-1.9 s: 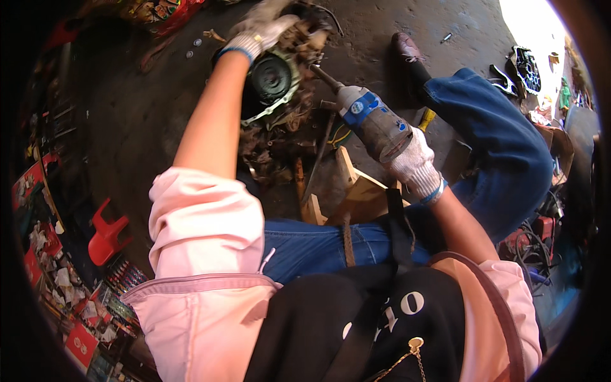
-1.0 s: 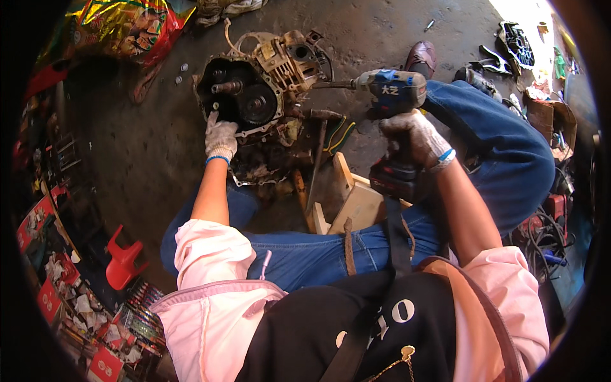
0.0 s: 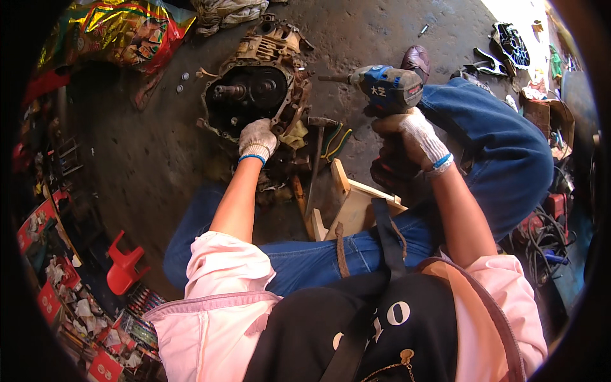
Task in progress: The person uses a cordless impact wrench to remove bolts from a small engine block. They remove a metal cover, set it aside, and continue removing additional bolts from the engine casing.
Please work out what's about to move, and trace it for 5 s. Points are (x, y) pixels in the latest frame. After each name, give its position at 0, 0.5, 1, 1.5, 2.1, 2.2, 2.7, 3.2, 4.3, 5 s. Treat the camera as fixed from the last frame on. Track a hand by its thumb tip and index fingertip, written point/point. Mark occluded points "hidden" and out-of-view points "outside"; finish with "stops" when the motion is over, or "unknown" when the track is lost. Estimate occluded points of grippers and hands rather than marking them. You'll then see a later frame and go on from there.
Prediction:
small rusty engine block: (260, 84) (279, 98) (269, 124) (270, 115) stops
blue cordless impact wrench: (393, 103) (387, 90) (388, 85) (394, 89) (398, 101) (397, 102) (399, 101) (399, 102) (402, 111) (398, 116)
left hand: (272, 127)/(270, 127) (256, 150)/(267, 140) (230, 158)/(210, 125) (306, 172)/(277, 147) (291, 187)/(281, 163) (291, 188)/(281, 163) (292, 188)/(280, 163) (290, 188)/(282, 164) (270, 185)/(267, 167) (274, 187)/(268, 170)
right hand: (378, 126)/(371, 111) (369, 115)/(366, 100) (373, 106)/(362, 92) (384, 107)/(382, 115) (397, 115)/(400, 123) (396, 116)/(400, 124) (401, 115)/(408, 124) (399, 117)/(403, 122) (400, 128)/(412, 133) (398, 130)/(401, 136)

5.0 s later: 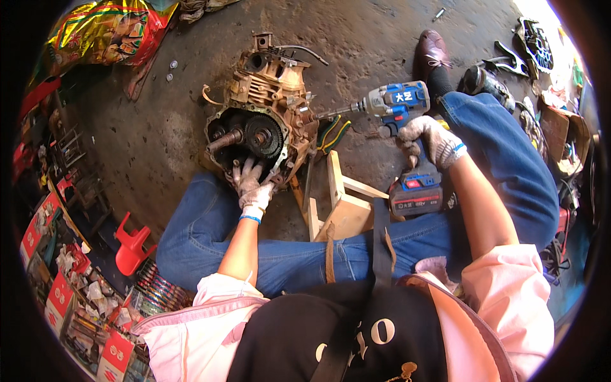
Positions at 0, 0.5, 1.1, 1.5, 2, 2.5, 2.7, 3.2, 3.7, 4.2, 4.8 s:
small rusty engine block: (263, 110) (263, 116) (266, 122) (267, 122) (263, 113) (261, 110) (263, 111) (260, 115) (262, 112) (260, 117) (268, 120)
blue cordless impact wrench: (403, 119) (402, 123) (406, 127) (404, 125) (400, 115) (412, 102) (425, 97) (432, 111) (424, 136) (408, 134) (406, 110)
left hand: (270, 180)/(264, 162) (278, 184)/(267, 173) (281, 190)/(268, 177) (282, 189)/(267, 176) (277, 184)/(267, 169) (273, 180)/(264, 163) (271, 180)/(261, 157) (297, 172)/(268, 146) (300, 162)/(272, 155) (299, 164)/(271, 154) (233, 113)/(235, 99)
right hand: (402, 135)/(404, 142) (406, 138)/(408, 148) (409, 141)/(410, 148) (406, 140)/(404, 146) (402, 131)/(395, 137) (409, 116)/(408, 121) (419, 109)/(420, 117) (409, 139)/(401, 123) (392, 151)/(390, 151) (384, 153)/(380, 152) (387, 142)/(391, 131)

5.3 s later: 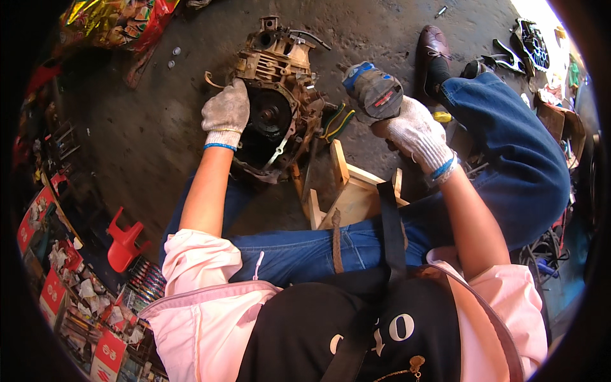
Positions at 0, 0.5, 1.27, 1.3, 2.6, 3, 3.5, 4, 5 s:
small rusty engine block: (272, 95) (264, 97) (253, 92) (252, 92) (253, 92) (250, 92) (257, 91) (257, 92) (262, 84)
blue cordless impact wrench: (377, 97) (367, 97) (399, 97) (399, 97) (389, 95) (389, 92) (409, 88) (415, 89) (423, 89)
left hand: (237, 94)/(233, 91) (229, 73)/(227, 68) (210, 53)/(209, 46) (210, 53)/(208, 46) (207, 55)/(206, 53) (210, 55)/(208, 49) (210, 54)/(211, 47) stops
right hand: (376, 126)/(378, 118) (362, 126)/(369, 117) (396, 135)/(391, 131) (397, 132)/(393, 130) (388, 130)/(384, 135) (385, 125)/(388, 133) (408, 90)/(407, 101) (408, 91)/(398, 97) (442, 96)/(424, 102)

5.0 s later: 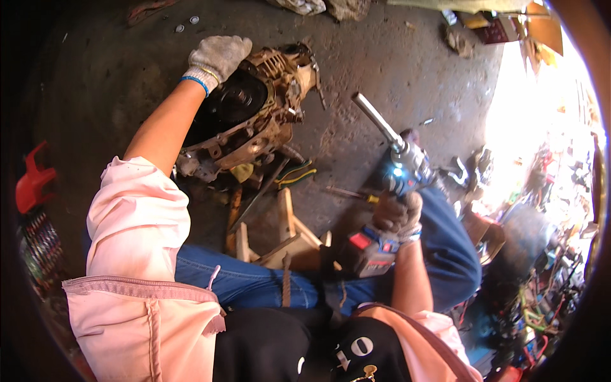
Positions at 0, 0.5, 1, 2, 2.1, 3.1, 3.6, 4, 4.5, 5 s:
small rusty engine block: (256, 107) (256, 106) (256, 107) (249, 107) (246, 107) (245, 104) (241, 106) (244, 106) stops
blue cordless impact wrench: (399, 186) (410, 190) (410, 191) (391, 180) (388, 184) (376, 190) (369, 187) (381, 177) (399, 181) (341, 141)
right hand: (410, 196)/(396, 197) (423, 217)/(408, 210) (421, 211)/(408, 213) (391, 193)/(377, 201) (380, 194)/(375, 202) (356, 206)/(346, 210) (347, 212)/(342, 207) (359, 196)/(356, 203) (369, 198)/(367, 191) (330, 157)/(345, 146)

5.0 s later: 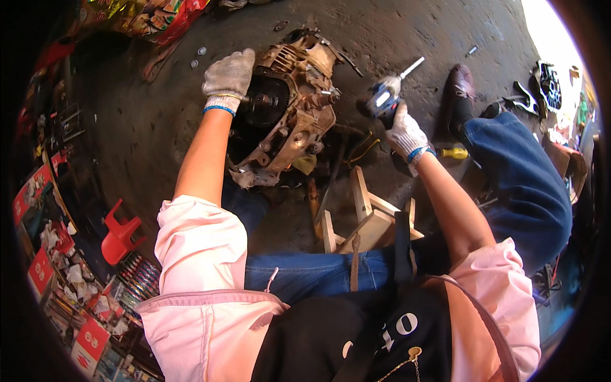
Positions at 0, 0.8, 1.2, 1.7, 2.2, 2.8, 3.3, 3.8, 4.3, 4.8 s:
small rusty engine block: (284, 105) (284, 104) (284, 104) (285, 106) (288, 104) (279, 112) (277, 115) (283, 127) (279, 117) (280, 114)
blue cordless impact wrench: (388, 103) (379, 118) stops
small rusty metal cover with shaft: (323, 96) (362, 77) (399, 65) (379, 28) stops
left hand: (242, 64)/(242, 61) (245, 65)/(244, 60) (244, 64)/(244, 59) (246, 63)/(247, 57) (251, 61)/(253, 54) (263, 60)/(263, 56) (280, 99)/(280, 97) (280, 131)/(283, 112) (313, 182)/(304, 152) (308, 179)/(302, 150)
right hand: (385, 122)/(398, 106) (364, 74)/(380, 86) (398, 70)/(405, 75) (318, 120)/(323, 105) (348, 103)/(355, 99) (326, 111)/(331, 84) (324, 127)/(333, 97) (355, 168)/(353, 156) (357, 213)/(357, 206) (356, 213)/(358, 206)

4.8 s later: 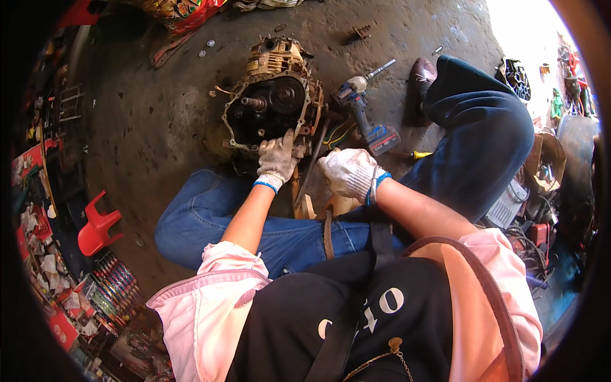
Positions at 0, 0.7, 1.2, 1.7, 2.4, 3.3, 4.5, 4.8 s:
left hand: (292, 159)/(289, 130) (293, 160)/(290, 130) (292, 160)/(290, 130) (290, 158)/(290, 129) (290, 157)/(290, 129) (292, 159)/(290, 130) (292, 155)/(286, 142) (293, 155)/(286, 143)
right hand: (336, 178)/(338, 172) (333, 176)/(335, 169) (334, 176)/(335, 169) (333, 176)/(334, 170) (334, 176)/(334, 170) (334, 174)/(338, 169) (337, 172)/(340, 166) (326, 158)/(328, 146)

